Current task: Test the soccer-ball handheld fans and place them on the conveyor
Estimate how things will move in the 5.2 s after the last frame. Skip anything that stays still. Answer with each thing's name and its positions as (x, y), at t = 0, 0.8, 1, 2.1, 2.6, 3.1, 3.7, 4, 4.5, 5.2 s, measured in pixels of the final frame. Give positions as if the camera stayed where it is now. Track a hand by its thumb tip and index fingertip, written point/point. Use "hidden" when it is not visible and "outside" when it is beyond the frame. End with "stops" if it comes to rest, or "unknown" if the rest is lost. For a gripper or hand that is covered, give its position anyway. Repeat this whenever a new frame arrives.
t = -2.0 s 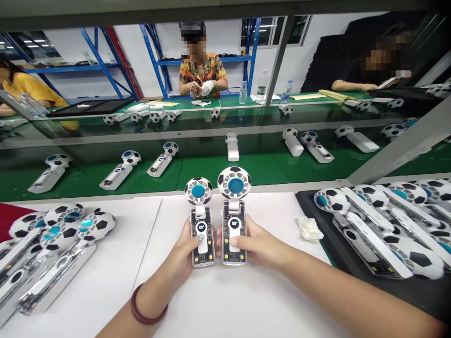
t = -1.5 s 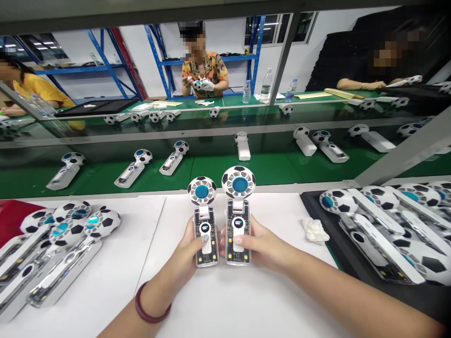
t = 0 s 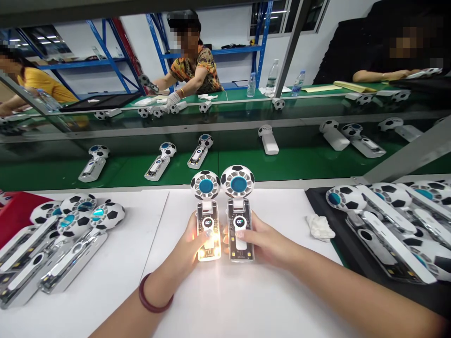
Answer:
soccer-ball handheld fan: (207, 218) (206, 217) (205, 215) hidden hidden (184, 137) (202, 139) stops
soccer-ball handheld fan: (240, 215) (242, 211) (245, 208) hidden hidden (302, 144) (357, 134) stops
soccer-ball handheld fan: (161, 161) (161, 161) (161, 161) (161, 161) (161, 161) (161, 161) (232, 157) (234, 208) (208, 220) (216, 222)
soccer-ball handheld fan: (200, 151) (200, 151) (200, 151) (200, 151) (200, 151) (200, 151) (262, 134) (300, 183) (278, 210) (259, 218)
right hand: (235, 233)/(230, 213) (238, 237)/(233, 207) (241, 234)/(235, 205) unknown

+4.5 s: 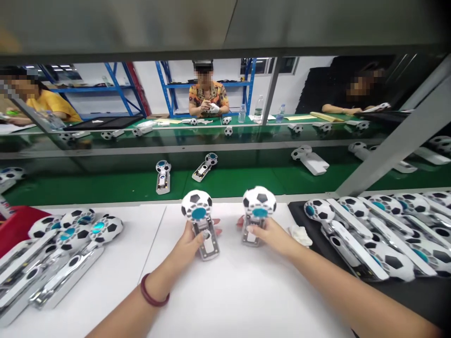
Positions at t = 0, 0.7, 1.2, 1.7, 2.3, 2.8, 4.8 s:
soccer-ball handheld fan: (202, 225) (208, 229) (210, 231) (211, 231) (211, 230) (209, 232) hidden
soccer-ball handheld fan: (256, 216) (244, 224) (243, 225) (243, 226) (242, 227) (241, 229) (362, 186)
left hand: (208, 228)/(206, 218) (216, 242)/(212, 222) (215, 245)/(214, 224) (214, 243)/(214, 221) (215, 246)/(212, 221) (215, 248)/(211, 221) unknown
right hand: (244, 227)/(244, 219) (242, 240)/(241, 221) (240, 241)/(241, 221) (239, 242)/(241, 222) (240, 244)/(240, 221) (238, 246)/(239, 221) (276, 157)/(266, 153)

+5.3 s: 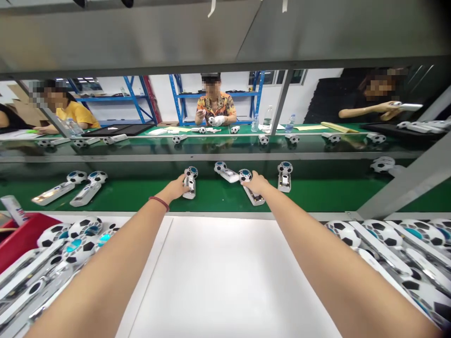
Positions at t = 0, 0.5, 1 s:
soccer-ball handheld fan: (189, 182) (201, 185) (201, 185)
soccer-ball handheld fan: (251, 188) (238, 209) (241, 254)
left hand: (191, 185)/(187, 176) (226, 196)/(213, 179) (239, 206)/(229, 195)
right hand: (241, 183)/(250, 173) (232, 223)/(240, 200) (241, 272)/(244, 227)

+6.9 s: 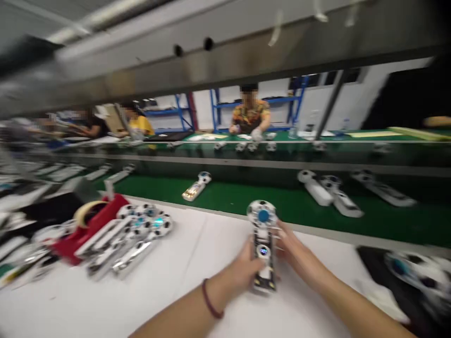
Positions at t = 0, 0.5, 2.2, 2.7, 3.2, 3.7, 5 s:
soccer-ball handheld fan: (264, 246) (292, 255) hidden hidden (285, 186) (326, 189) (326, 189)
soccer-ball handheld fan: (197, 186) (197, 186) (230, 192) (239, 196) (246, 222) (257, 229) (267, 238)
left hand: (277, 264)/(272, 240) (287, 280)/(277, 247) (224, 186)/(221, 185) (241, 193)/(239, 194) (255, 226)/(248, 219) (269, 237)/(260, 219) (279, 251)/(267, 228)
right hand: (276, 228)/(267, 221) (277, 241)/(264, 240) unknown

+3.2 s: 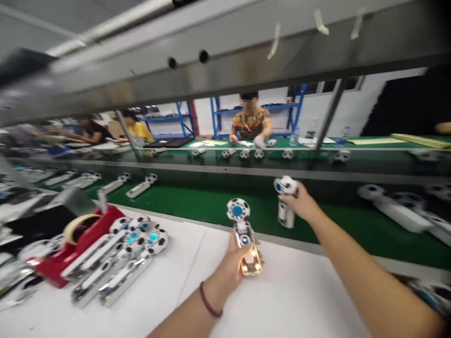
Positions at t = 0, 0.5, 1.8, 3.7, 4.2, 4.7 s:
soccer-ball handheld fan: (285, 200) (428, 231) stops
soccer-ball handheld fan: (244, 238) (257, 246) (270, 259) hidden (296, 209) (326, 211)
soccer-ball handheld fan: (142, 185) (142, 185) (142, 185) (142, 185) (186, 192) (203, 191)
left hand: (254, 247)/(246, 236) (270, 260)/(259, 236) (281, 279)/(267, 248) (263, 256)/(267, 254) (203, 196)/(199, 190) (208, 192)/(208, 194)
right hand: (282, 198)/(290, 183) (263, 225)/(263, 213) (269, 223)/(267, 212) unknown

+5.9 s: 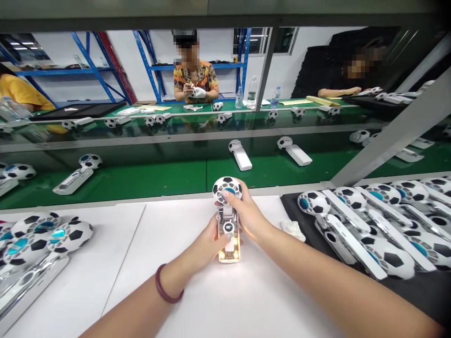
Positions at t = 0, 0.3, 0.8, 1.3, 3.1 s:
soccer-ball handheld fan: (228, 221) (227, 223) (223, 223) (226, 224) (159, 238)
left hand: (234, 231)/(234, 218) (235, 232)/(235, 217) (234, 238)/(233, 219) (235, 240)/(234, 218) (214, 217)/(227, 208)
right hand: (222, 190)/(228, 181) (222, 190)/(228, 182) (217, 201)/(228, 177) (216, 214)/(211, 210) (227, 192)/(223, 196)

